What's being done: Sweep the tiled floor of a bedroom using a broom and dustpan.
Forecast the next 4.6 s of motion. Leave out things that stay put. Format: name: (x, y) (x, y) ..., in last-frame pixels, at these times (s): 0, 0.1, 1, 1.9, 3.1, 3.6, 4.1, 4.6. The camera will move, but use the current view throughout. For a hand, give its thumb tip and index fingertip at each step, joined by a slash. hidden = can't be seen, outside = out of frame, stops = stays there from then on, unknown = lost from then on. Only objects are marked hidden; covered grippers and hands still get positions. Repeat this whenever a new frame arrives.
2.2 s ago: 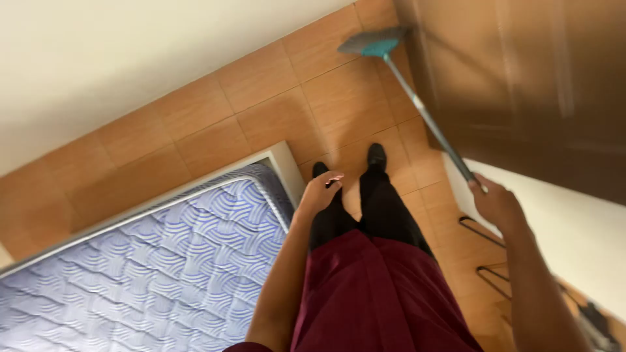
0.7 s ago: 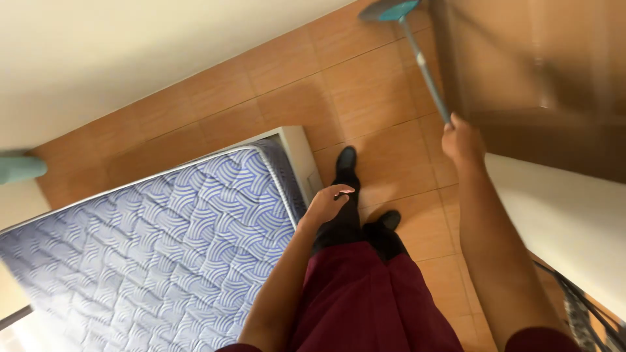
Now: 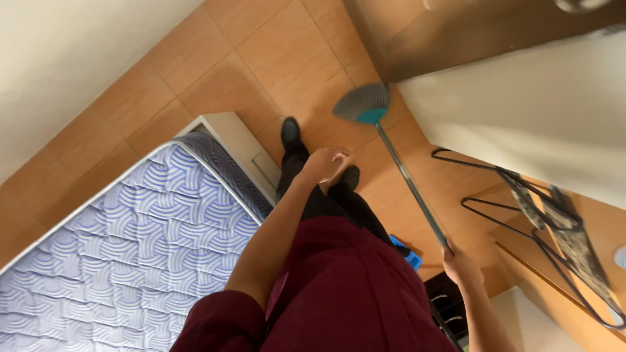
teal and grey broom: (403, 172) (416, 194) (146, 42) (323, 53) (292, 2) (345, 77) outside (341, 61)
brown panelled door: (460, 31) (460, 31) (460, 31) (460, 31) (460, 31) outside hidden hidden
left hand: (342, 159)/(349, 154) (360, 175)/(366, 172) (241, 147)/(246, 137) (266, 142)/(271, 134) (253, 135)/(261, 128) outside unknown
right hand: (443, 247)/(449, 238) (460, 273)/(465, 263) (230, 40)/(224, 34) (369, 115)/(376, 105) (345, 74)/(351, 65) (376, 159)/(379, 179) (299, 5)/(308, 11) (313, 127)/(318, 142)

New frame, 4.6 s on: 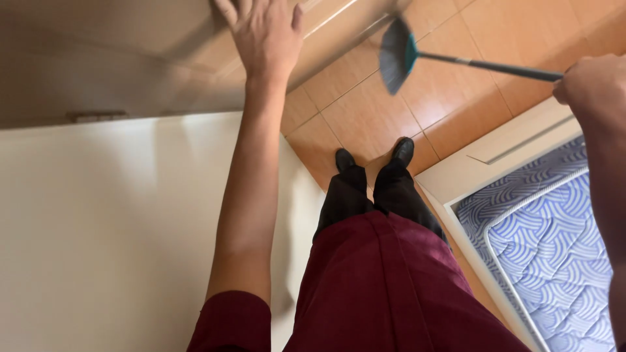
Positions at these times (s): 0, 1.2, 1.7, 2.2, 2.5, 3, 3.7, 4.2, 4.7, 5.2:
teal and grey broom: (464, 62) (565, 16) (622, 63) (385, 224) (411, 215) (449, 171) (492, 141) (542, 114) (487, 143) outside
right hand: (556, 89)/(573, 83) outside (602, 196)/(598, 203) (309, 265)/(305, 263) (353, 217)/(342, 224) (368, 209)/(362, 209) (451, 173)/(440, 177) (497, 182)/(475, 186) (453, 167)/(442, 171) (604, 92)/(608, 96)

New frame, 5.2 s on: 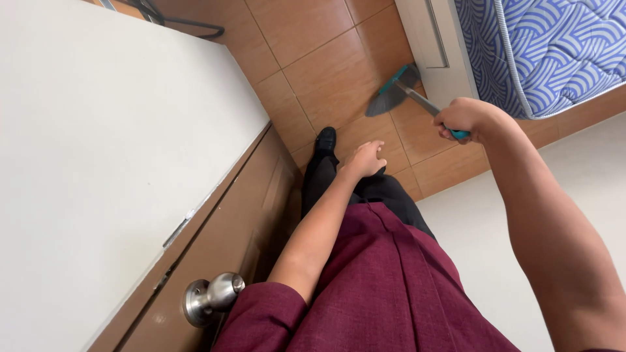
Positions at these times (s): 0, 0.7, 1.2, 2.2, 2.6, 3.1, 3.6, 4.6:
teal and grey broom: (415, 96) (433, 17) outside outside (294, 1) outside outside outside
left hand: (384, 163)/(383, 143) (448, 122)/(433, 100) (451, 116)/(432, 95) (365, 129)/(351, 115) (346, 126)/(333, 112) (341, 80)/(326, 69) (329, 22)/(309, 17) outside
right hand: (436, 123)/(444, 133) (465, 52)/(465, 60) (519, 40)/(533, 49) outside (384, 8)/(404, 3) outside outside outside

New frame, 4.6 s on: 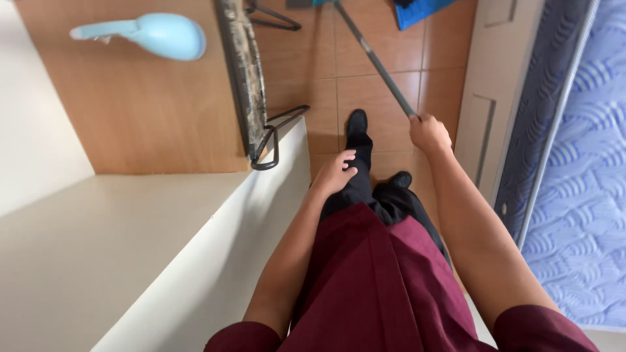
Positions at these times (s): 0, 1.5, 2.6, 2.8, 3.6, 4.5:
teal and grey broom: (366, 46) (404, 181) (440, 231) (428, 277) outside outside
left hand: (355, 171)/(353, 151) (356, 248)/(362, 235) (353, 232)/(362, 221) (366, 237)/(376, 230) outside outside
right hand: (411, 116)/(416, 123) (429, 256)/(431, 260) (430, 298)/(419, 302) (412, 351)/(401, 351) outside outside

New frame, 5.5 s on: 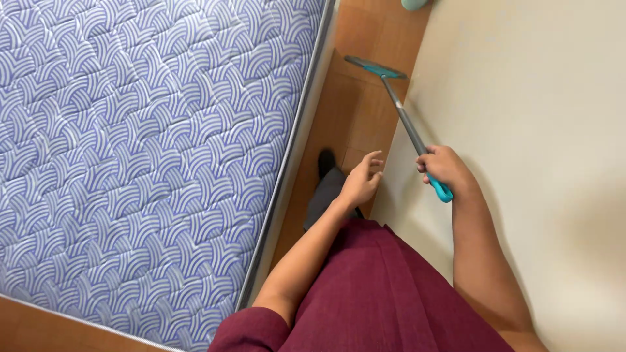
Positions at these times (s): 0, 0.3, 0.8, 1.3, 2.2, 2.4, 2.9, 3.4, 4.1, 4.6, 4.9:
teal and grey broom: (399, 106) (404, 1) outside outside outside outside outside outside outside outside outside
left hand: (380, 174)/(379, 151) (385, 64)/(382, 47) outside outside outside outside outside outside outside outside outside
right hand: (418, 158)/(418, 162) (434, 53)/(433, 59) outside outside outside outside outside outside outside outside outside

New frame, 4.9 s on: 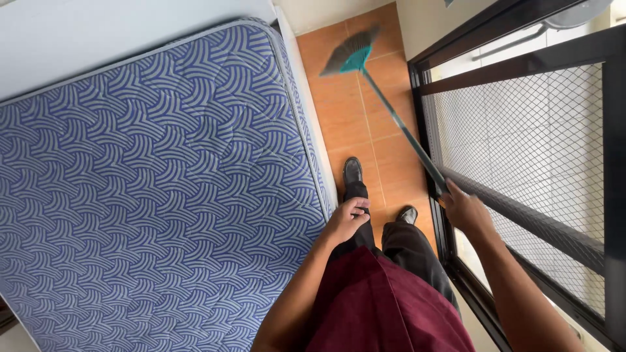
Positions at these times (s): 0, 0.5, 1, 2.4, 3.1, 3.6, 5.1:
teal and grey broom: (397, 119) (426, 165) (383, 110) (366, 105) (437, 263) (420, 184) (419, 308)
left hand: (367, 216)/(367, 202) (359, 204)/(360, 191) (355, 205)/(357, 193) (363, 224)/(366, 213) (395, 304)/(396, 291) (370, 311)/(370, 297) outside
right hand: (444, 195)/(448, 184) (464, 238)/(466, 239) (419, 176)/(421, 175) (406, 163)/(408, 155) (490, 336)/(490, 319) (442, 238)/(444, 224) outside/(453, 347)

